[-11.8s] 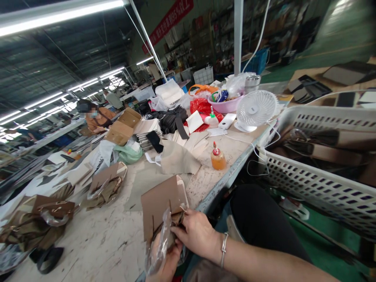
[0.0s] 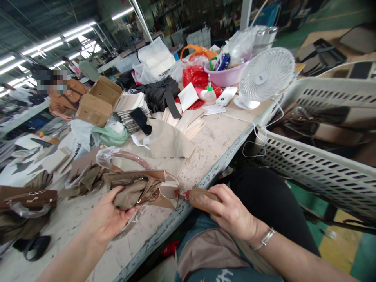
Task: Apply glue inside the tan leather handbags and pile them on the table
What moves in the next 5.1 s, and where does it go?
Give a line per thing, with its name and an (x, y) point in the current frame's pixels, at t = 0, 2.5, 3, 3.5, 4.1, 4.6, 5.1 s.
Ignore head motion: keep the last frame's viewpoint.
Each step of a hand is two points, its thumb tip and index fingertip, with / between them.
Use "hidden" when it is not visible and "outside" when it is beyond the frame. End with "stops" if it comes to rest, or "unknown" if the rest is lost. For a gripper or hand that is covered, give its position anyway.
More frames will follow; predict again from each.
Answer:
tan leather handbag: (143, 189) (158, 178) stops
amber glue bottle with red nozzle: (203, 200) (204, 186) (201, 186) (205, 166) (206, 174) (206, 175) (207, 162)
left hand: (127, 190)/(134, 186) (145, 165)/(151, 164) (146, 164)/(151, 164) unknown
right hand: (212, 206)/(201, 200) (213, 189)/(205, 184) (209, 189)/(204, 182) (214, 172)/(207, 166) (213, 179)/(208, 173) (210, 179)/(208, 170) (210, 170)/(212, 159)

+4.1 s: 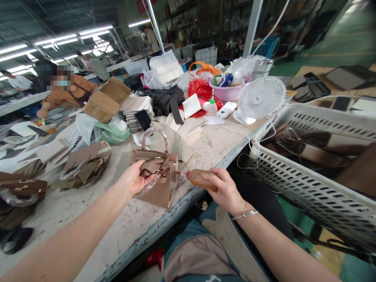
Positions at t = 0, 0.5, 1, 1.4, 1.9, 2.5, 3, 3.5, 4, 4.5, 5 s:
tan leather handbag: (155, 177) (155, 176) (156, 176) (157, 175) (157, 176) (156, 175) (155, 177) (145, 177) (103, 173) (139, 192) (143, 195)
amber glue bottle with red nozzle: (201, 179) (202, 179) (204, 167) (205, 167) (205, 171) (202, 183) (200, 191) (211, 182) (221, 156) (216, 154) (215, 154)
right hand: (208, 184)/(204, 177) (205, 183)/(204, 175) (206, 175)/(209, 165) (206, 175)/(209, 165) (207, 178)/(209, 167) (203, 189)/(202, 178) (201, 198)/(199, 185) (214, 181)/(211, 171) (212, 159)/(215, 151) (209, 163)/(225, 149) (140, 218)/(141, 227)

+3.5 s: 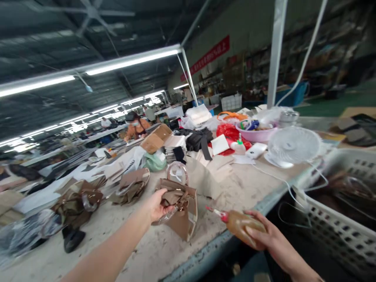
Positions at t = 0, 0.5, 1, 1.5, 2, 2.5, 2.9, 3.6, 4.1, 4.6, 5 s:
tan leather handbag: (178, 206) (152, 196) (172, 220) (176, 224) (182, 225) (179, 235) (176, 232) (184, 231) (169, 232) (163, 244) (154, 245)
amber glue bottle with red nozzle: (244, 227) (254, 199) (248, 196) (246, 195) (246, 195) (246, 195) (246, 195) (246, 195) (246, 195) (248, 195) (236, 209)
left hand: (168, 190)/(172, 193) (142, 213)/(143, 213) (163, 244)/(164, 238) (172, 249)/(175, 237) outside (182, 258)/(194, 261) (180, 263)/(180, 260) (185, 257)/(182, 250) (165, 266)/(162, 265) (152, 280)/outside outside
right hand: (246, 227)/(242, 214) (243, 200)/(246, 192) (240, 205)/(258, 191) (175, 246)/(172, 259) (187, 242)/(188, 238) (190, 253)/(188, 254) (190, 264)/(191, 268) (195, 277)/(190, 273) (246, 230)/(249, 220) (239, 203)/(255, 191) (233, 219)/(240, 197)

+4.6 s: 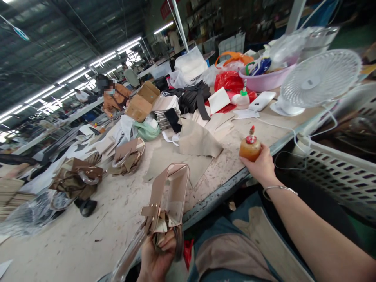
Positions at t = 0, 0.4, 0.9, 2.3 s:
tan leather handbag: (167, 202) (158, 204) (162, 209) (162, 209)
amber glue bottle with red nozzle: (250, 149) (239, 163) (236, 247) (227, 250)
left hand: (162, 229)/(157, 234) (155, 233)/(152, 232) (157, 231)/(154, 235) (160, 230)/(157, 229)
right hand: (240, 158)/(258, 144) (236, 173)/(244, 151) (244, 260)/(236, 228) (233, 263)/(227, 233)

